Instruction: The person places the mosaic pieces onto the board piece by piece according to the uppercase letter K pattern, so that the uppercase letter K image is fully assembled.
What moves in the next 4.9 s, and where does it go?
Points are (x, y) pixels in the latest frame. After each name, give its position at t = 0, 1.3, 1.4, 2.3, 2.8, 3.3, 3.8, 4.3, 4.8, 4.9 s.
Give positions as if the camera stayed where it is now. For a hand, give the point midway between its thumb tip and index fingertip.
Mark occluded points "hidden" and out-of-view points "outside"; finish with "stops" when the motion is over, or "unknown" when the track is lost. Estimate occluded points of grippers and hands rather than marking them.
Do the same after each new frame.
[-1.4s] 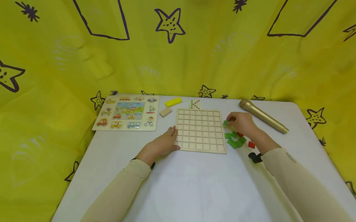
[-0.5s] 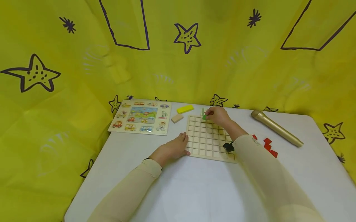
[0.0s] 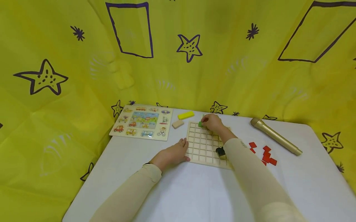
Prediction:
green square mosaic tile: (244, 150) (244, 150) (244, 150) (244, 150) (244, 150) (245, 151) (246, 152) (239, 138) (221, 129) (217, 128)
right hand: (204, 123) (201, 124) (201, 124) (235, 131) (247, 149) (247, 152) (248, 152) (241, 138) (223, 127) (219, 126)

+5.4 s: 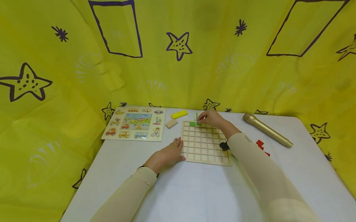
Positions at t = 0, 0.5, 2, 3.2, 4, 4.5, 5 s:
green square mosaic tile: (198, 123) (192, 128) stops
green square mosaic tile: (232, 148) (232, 148) (232, 148) (232, 148) (230, 142) (217, 134) (204, 131)
right hand: (200, 122) (193, 126) (209, 126) (234, 148) (234, 140) (220, 132) (207, 129)

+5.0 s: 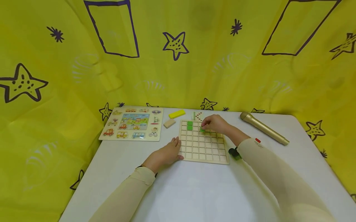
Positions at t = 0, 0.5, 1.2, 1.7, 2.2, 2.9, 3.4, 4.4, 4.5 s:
green square mosaic tile: (202, 130) (193, 131) (189, 132) stops
right hand: (204, 128) (194, 129) (191, 131) (191, 132) (197, 129) (224, 138) (239, 151) (244, 151) (242, 149)

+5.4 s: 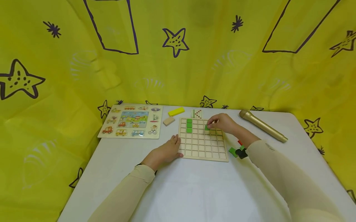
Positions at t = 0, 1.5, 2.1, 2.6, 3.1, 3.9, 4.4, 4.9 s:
green square mosaic tile: (207, 128) (189, 135) stops
green square mosaic tile: (235, 154) (235, 154) (235, 154) (235, 154) (235, 154) (236, 153) (235, 153) (229, 145)
right hand: (210, 127) (191, 135) (198, 131) (215, 135) (230, 141) (238, 154) (239, 153) (233, 143)

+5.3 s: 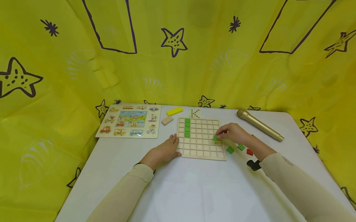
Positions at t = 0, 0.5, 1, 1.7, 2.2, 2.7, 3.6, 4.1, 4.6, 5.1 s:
green square mosaic tile: (215, 138) (200, 136) (189, 139) (186, 140) stops
right hand: (219, 137) (204, 135) (193, 137) (189, 139) (190, 140) (201, 139) (229, 148) (233, 150) (234, 151) (232, 145)

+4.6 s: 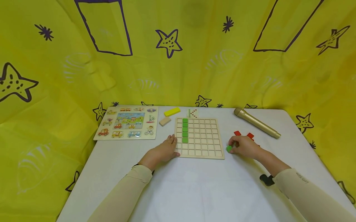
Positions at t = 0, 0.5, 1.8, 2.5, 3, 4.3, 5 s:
green square mosaic tile: (229, 149) (225, 144) (188, 141) (184, 145) stops
right hand: (232, 149) (229, 143) (192, 140) (187, 144) (187, 146) (218, 139) (236, 144)

